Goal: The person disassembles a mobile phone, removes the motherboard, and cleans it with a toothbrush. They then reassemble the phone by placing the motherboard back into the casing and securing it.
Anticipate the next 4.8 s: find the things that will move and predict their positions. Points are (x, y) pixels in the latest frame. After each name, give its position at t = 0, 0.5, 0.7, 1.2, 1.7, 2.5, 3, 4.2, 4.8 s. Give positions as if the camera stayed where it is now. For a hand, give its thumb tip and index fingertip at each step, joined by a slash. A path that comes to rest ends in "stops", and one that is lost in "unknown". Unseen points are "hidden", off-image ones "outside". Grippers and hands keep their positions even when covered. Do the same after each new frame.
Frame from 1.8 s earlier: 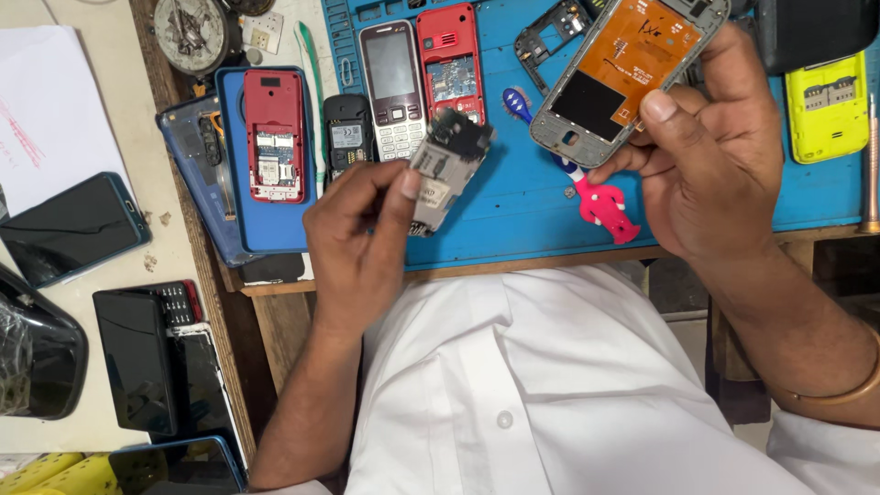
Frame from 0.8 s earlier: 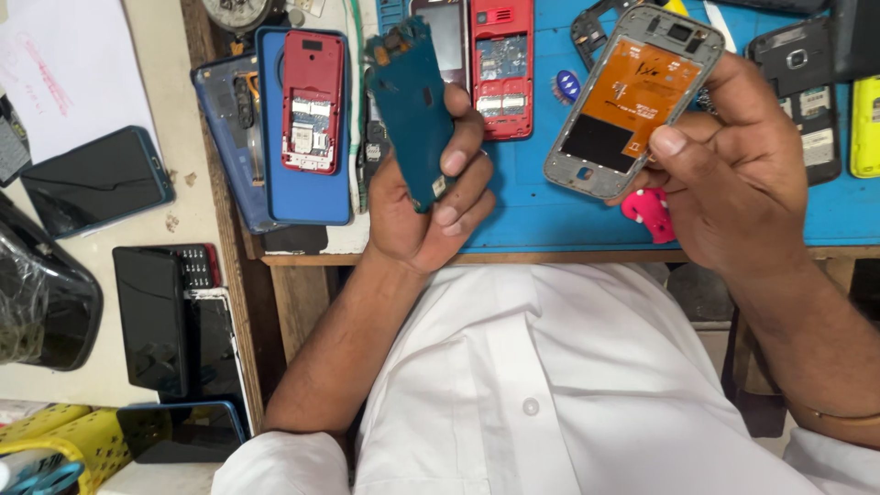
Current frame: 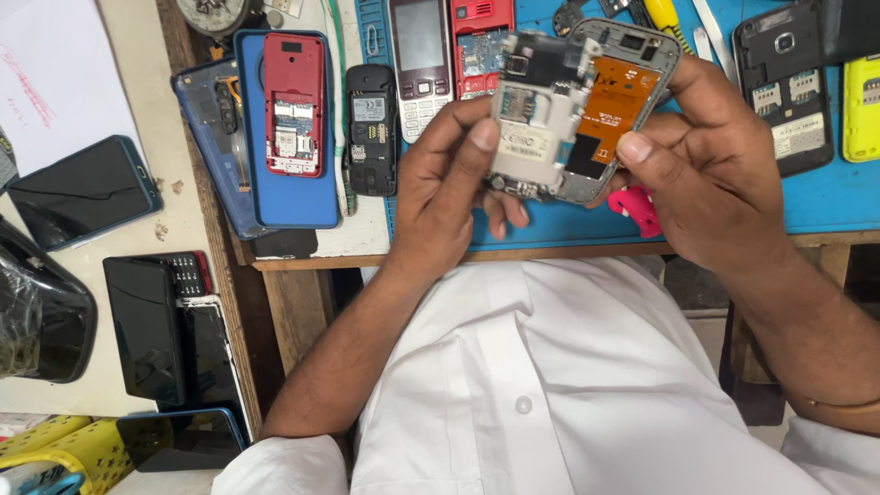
grey phone display frame with orange film: (619, 110) (771, 35) (769, 36) (715, 42) (684, 59) (686, 62) (642, 47) (444, 35) (462, 40)
phone motherboard, teal and silver: (536, 117) (517, 177) (525, 170) (529, 195) stops
blue and pink toothbrush: (628, 201) (628, 201) (628, 201) (628, 201) (628, 201) (628, 201) (628, 201) (696, 69) (694, 60)
left hand: (474, 131)/(508, 105) (495, 168)/(503, 147) (505, 186)/(497, 160) (582, 198)/(594, 181) (607, 138)/(611, 108) (615, 162)/(617, 110) (570, 136)/(550, 46) (434, 96)/(473, 75) (437, 91)/(490, 62)
right hand: (640, 139)/(626, 70) (843, 63)/(776, 57) (833, 65)/(788, 47) (757, 79)/(774, 15) (728, 82)/(727, 7) (709, 100)/(722, 9) (714, 113)/(712, 20) (683, 116)/(682, 86) (667, 115)/(687, 94)

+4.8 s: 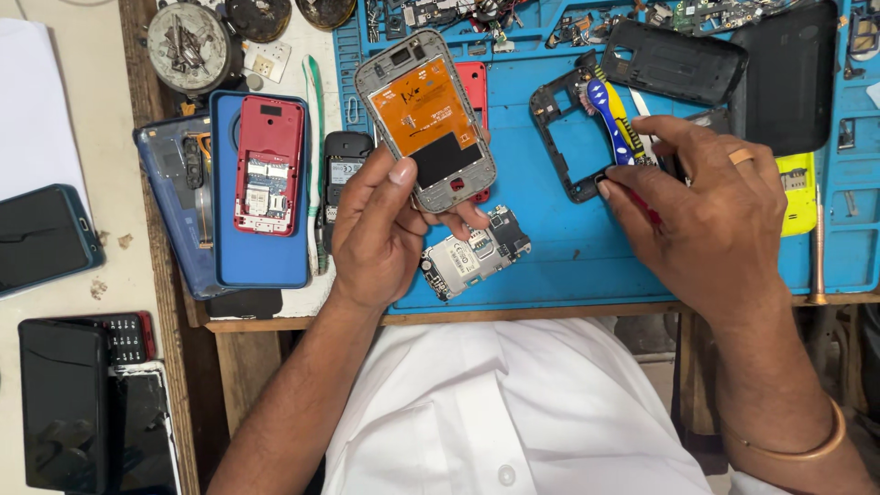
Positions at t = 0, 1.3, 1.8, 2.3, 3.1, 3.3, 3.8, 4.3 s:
grey phone display frame with orange film: (425, 121) (530, 153) (539, 159) (543, 156) (540, 150) (533, 152) (555, 176) (571, 179)
left hand: (402, 166)/(451, 140) (498, 194)/(539, 173) (501, 191)/(544, 174) (505, 193)/(550, 174) (506, 193)/(546, 183) (511, 197)/(543, 181) (520, 212)/(552, 183) (540, 234)/(539, 165)
right hand: (603, 189)/(618, 174) (553, 234)/(564, 230) (544, 240)/(548, 231) (553, 241)/(564, 223) (559, 225)/(570, 210) (576, 226)/(591, 205) (576, 219)/(588, 152) (586, 217)/(593, 180)

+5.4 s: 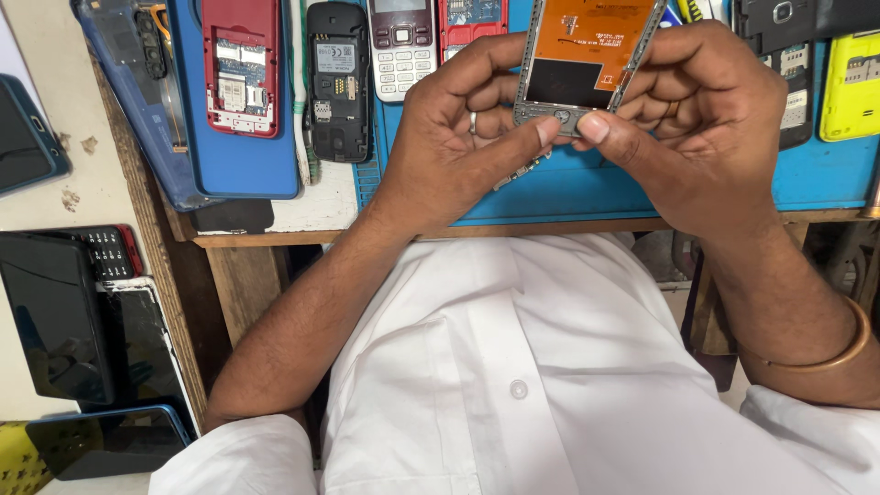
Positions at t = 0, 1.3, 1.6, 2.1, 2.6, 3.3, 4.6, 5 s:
grey phone display frame with orange film: (588, 41) (591, 28) (592, 32) (607, 21) (649, 13) (663, 32) (662, 13) (659, 21)
phone motherboard, teal and silver: (524, 165) (524, 165) (524, 165) (524, 165) (524, 165) (497, 150) (429, 104) (425, 103)
small grey phone button: (564, 120) (561, 119) (561, 113) (566, 110) (594, 100) (620, 98) (606, 111) (603, 119)
left hand: (552, 121)/(552, 47) (546, 117)/(531, 19) (545, 113)/(524, 12) (527, 103)/(500, 11) (553, 264)/(580, 204) (487, 200)/(469, 111) (435, 140)/(420, 100) (410, 112)/(451, 91)
right hand: (599, 110)/(622, 55) (601, 105)/(616, 71) (607, 99)/(613, 66) (618, 97)/(629, 71) (655, 84)/(664, 43) (678, 83)/(681, 42) (668, 96)/(677, 48) (664, 99)/(673, 63)

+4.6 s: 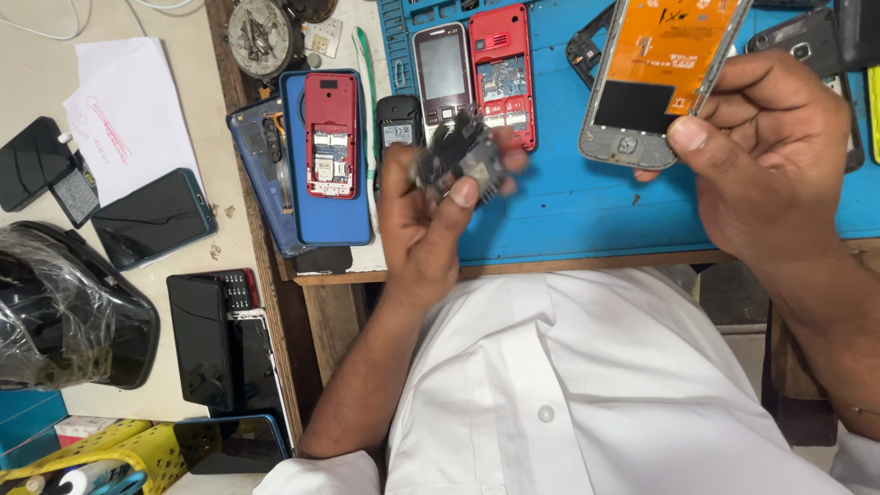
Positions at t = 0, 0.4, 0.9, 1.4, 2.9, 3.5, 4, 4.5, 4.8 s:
grey phone display frame with orange film: (663, 58) (662, 64) (635, 89) (607, 104) (609, 99) (602, 106) (592, 105) (602, 110) (617, 101)
phone motherboard, teal and silver: (461, 159) (467, 158) (466, 123) (471, 130) (462, 100) (499, 112) (522, 131) (563, 115) (575, 112)
small grey phone button: (627, 144) (626, 151) (607, 169) (588, 179) (591, 176) (595, 180) (593, 176) (596, 188) hidden
left hand: (468, 185)/(455, 157) (452, 167)/(490, 146) (482, 174)/(457, 109) (421, 140)/(475, 99) (425, 120)/(427, 70) (457, 129)/(466, 77) (502, 148)/(495, 120) (586, 158)/(549, 125) (558, 140)/(539, 88)
right hand: (683, 124)/(686, 82) (680, 127)/(685, 95) (659, 153)/(661, 118) (636, 162)/(635, 129) (636, 158)/(639, 130) (643, 157)/(636, 128) (634, 157)/(636, 131) (624, 165)/(625, 131) (629, 162)/(629, 129)

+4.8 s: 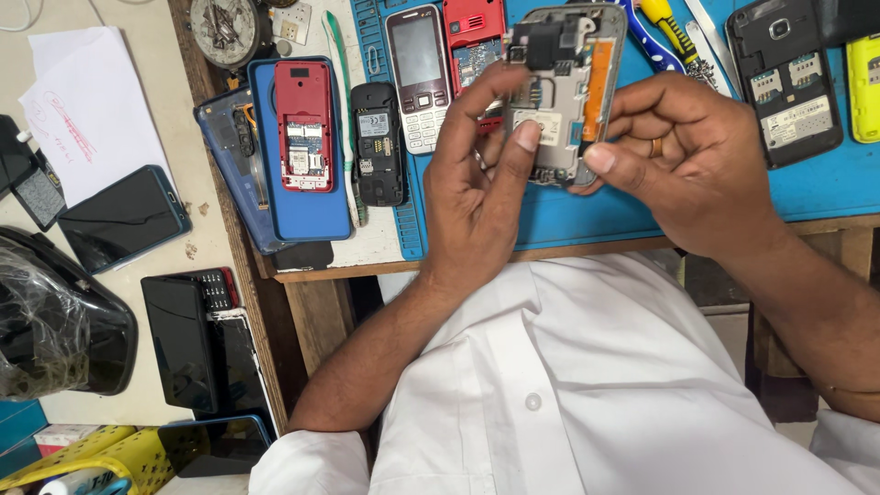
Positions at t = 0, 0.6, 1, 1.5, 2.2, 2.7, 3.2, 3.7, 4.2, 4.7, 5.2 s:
grey phone display frame with orange film: (588, 94) (533, 99) (531, 121) (524, 129) (518, 141) (524, 139) (527, 135) (530, 137) (564, 153) (580, 156) (582, 159)
phone motherboard, teal and silver: (547, 103) (533, 119) (531, 134) (524, 131) (520, 143) (525, 141) (529, 139) (532, 141) (563, 166) (577, 165) (579, 168)
left hand: (531, 132)/(512, 78) (508, 127)/(483, 66) (505, 137)/(481, 73) (504, 144)/(469, 78) (502, 142)/(477, 78) (509, 148)/(476, 79) (514, 151)/(478, 79) (517, 151)/(484, 82) (535, 175)/(527, 108) (541, 175)/(553, 129) (545, 171)/(555, 154)
right hand: (601, 154)/(600, 122) (568, 203)/(584, 90) (549, 218)/(573, 82) (557, 214)/(568, 103) (551, 215)/(566, 140) (558, 207)/(574, 137) (564, 209)/(574, 133) (566, 211)/(577, 131) (611, 155)/(609, 102) (633, 143)/(626, 125) (633, 138)/(620, 124)

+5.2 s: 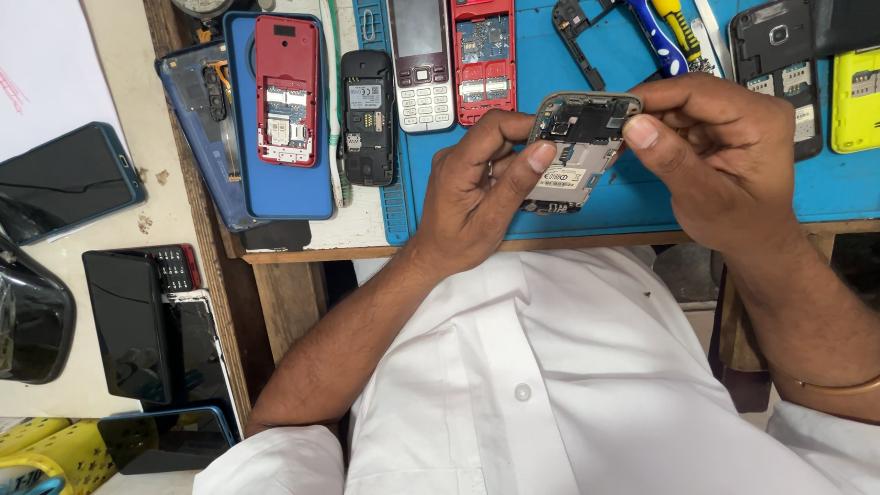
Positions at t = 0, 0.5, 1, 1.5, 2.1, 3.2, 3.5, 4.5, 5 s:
grey phone display frame with orange film: (582, 146) (586, 155) (571, 132) (592, 120) (576, 102) (579, 150) (582, 152) (591, 164) (634, 125)
phone motherboard, teal and silver: (577, 155) (582, 165) (569, 140) (590, 128) (575, 108) (577, 159) (580, 161) (589, 174) (630, 131)
left hand: (543, 156)/(552, 140) (554, 169)/(561, 142) (541, 154)/(545, 152) (548, 161)/(553, 167) (540, 150)/(538, 157) (551, 168)/(552, 159) (554, 170)/(555, 158) (568, 193)/(563, 175) (563, 191)/(566, 173)
right hand: (638, 126)/(622, 111) (648, 123)/(632, 118) (614, 145)/(601, 124) (628, 130)/(623, 110) (609, 150)/(605, 102) (599, 166)/(597, 155) (621, 145)/(608, 123) (623, 140)/(615, 140) (699, 89)/(679, 107)

